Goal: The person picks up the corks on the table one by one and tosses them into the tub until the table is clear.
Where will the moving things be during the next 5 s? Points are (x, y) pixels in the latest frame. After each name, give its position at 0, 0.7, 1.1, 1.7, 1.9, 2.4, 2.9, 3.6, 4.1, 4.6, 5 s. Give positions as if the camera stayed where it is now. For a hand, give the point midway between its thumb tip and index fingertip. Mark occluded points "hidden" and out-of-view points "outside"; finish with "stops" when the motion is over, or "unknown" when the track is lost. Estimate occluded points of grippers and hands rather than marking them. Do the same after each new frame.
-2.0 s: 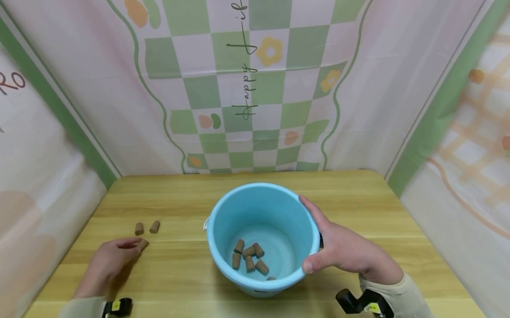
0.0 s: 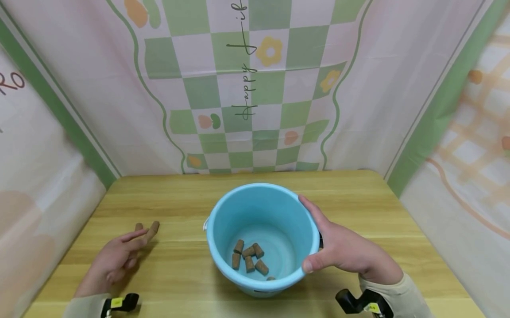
brown cork: (151, 234) (159, 218) (169, 209) (184, 203) (189, 201) (205, 196) (215, 193) (226, 192) (244, 225) (281, 273) (281, 273)
left hand: (157, 233) (166, 217) (177, 208) (192, 203) (197, 200) (213, 194) (223, 192) (235, 191) (237, 188) (232, 188) (221, 188)

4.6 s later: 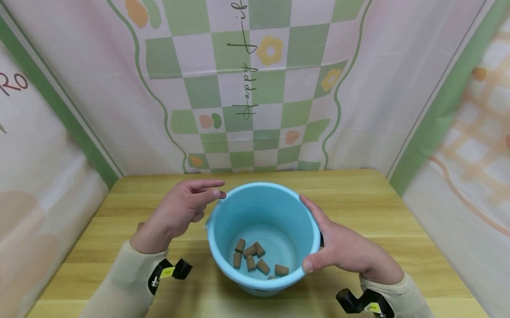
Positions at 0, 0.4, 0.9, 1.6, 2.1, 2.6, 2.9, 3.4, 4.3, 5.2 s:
left hand: (233, 187) (222, 188) (184, 185) (148, 195) (145, 205) (138, 219) (141, 226) (143, 230) (139, 227) (150, 223)

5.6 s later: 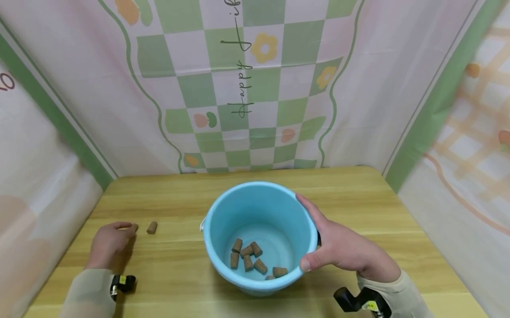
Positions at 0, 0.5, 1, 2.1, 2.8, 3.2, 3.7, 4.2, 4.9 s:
brown cork: (134, 228) (131, 228) (133, 225) (138, 210) (157, 193) (167, 192) (183, 194) (198, 197) (210, 197)
left hand: (144, 225) (143, 226) (143, 223) (148, 208) (165, 193) (174, 192) (191, 194) (206, 197) (218, 196)

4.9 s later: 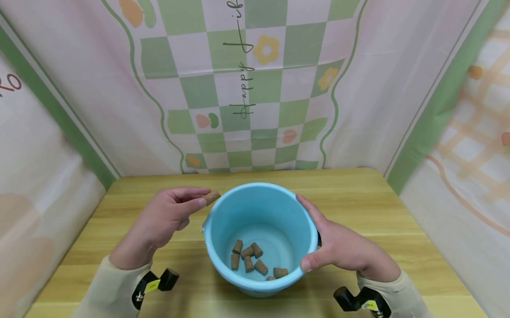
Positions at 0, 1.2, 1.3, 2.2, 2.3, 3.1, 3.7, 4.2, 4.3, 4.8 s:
brown cork: (212, 197) (248, 235) (266, 235) (274, 240) stops
left hand: (219, 196) (227, 194) (227, 193) (209, 190) (205, 189) (174, 191) (163, 200) (163, 215) (163, 217) (164, 220)

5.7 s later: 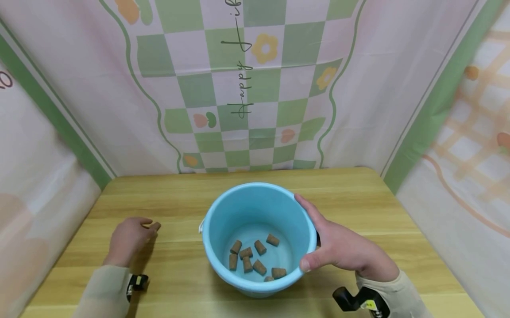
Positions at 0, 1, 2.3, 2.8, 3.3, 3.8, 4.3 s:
brown cork: (155, 227) (162, 229) (173, 212) (176, 207) (180, 204) (187, 203) (191, 201)
left hand: (166, 225) (174, 228) (182, 210) (185, 207) (189, 204) (195, 204) (199, 203)

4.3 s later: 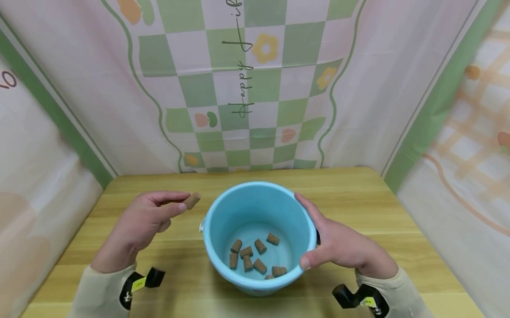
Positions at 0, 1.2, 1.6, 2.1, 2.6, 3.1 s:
brown cork: (192, 201) (212, 194) (215, 194) (220, 193) (252, 235) (252, 235)
left hand: (200, 202) (221, 196) (223, 194) (228, 193) (227, 188) unknown

